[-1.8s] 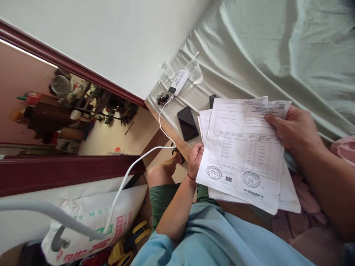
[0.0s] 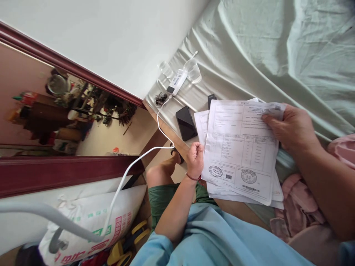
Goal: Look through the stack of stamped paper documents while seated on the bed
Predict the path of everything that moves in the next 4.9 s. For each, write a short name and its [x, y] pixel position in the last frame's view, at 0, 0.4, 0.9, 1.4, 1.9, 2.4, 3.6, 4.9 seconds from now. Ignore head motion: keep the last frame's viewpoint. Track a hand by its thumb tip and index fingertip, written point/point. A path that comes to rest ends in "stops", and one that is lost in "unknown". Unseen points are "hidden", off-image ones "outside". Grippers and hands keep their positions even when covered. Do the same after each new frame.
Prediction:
stack of stamped paper documents: [242, 149] [243, 150] [239, 153] [238, 154] [237, 152] [237, 153] [250, 170] [237, 175]
left hand: [203, 144]/[203, 148] [202, 145]/[203, 150] [201, 145]/[203, 151] [199, 146]/[202, 152] [202, 144]/[204, 149] [201, 146]/[203, 151] [214, 143]/[217, 147] unknown

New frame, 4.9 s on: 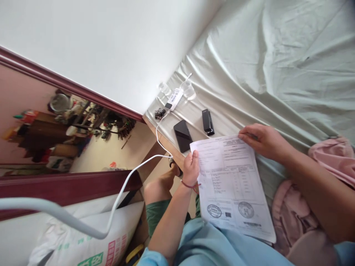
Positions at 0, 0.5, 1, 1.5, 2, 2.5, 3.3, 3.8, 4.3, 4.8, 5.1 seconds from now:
stack of stamped paper documents: [231, 183] [235, 172] [235, 170] [239, 178] [240, 179] [237, 175] [243, 167] [245, 166] [246, 166] [240, 167] [237, 161]
right hand: [238, 136]/[238, 139] [239, 130]/[238, 135] [246, 125]/[244, 116] [241, 132]/[236, 134] [242, 132]/[237, 136] [244, 129]/[244, 125] [249, 125]/[252, 133] [249, 125]/[253, 133] [248, 123]/[252, 132] [244, 128]/[243, 132] [250, 121]/[249, 125]

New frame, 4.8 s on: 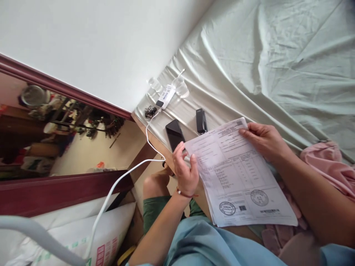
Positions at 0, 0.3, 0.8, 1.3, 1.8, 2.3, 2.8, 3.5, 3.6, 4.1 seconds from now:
stack of stamped paper documents: [235, 172] [232, 165] [229, 164] [229, 162] [228, 161] [230, 159] [233, 163] [232, 165] [233, 168] [236, 170]
left hand: [193, 156]/[185, 144] [195, 167]/[198, 168] [196, 167]/[196, 163] [199, 166]/[200, 170] [198, 167]/[199, 170] [199, 167]/[201, 170] [201, 168]/[203, 170] [201, 169]/[203, 174] [202, 175]/[203, 179] [121, 143]/[117, 147]
right hand: [239, 131]/[238, 135] [245, 125]/[244, 128] [242, 125]/[243, 127] [241, 128]/[242, 131] [242, 126]/[243, 132] [245, 124]/[248, 128] [243, 127]/[246, 130] [244, 129]/[243, 128] [245, 131]/[243, 131] [245, 132]/[247, 135]

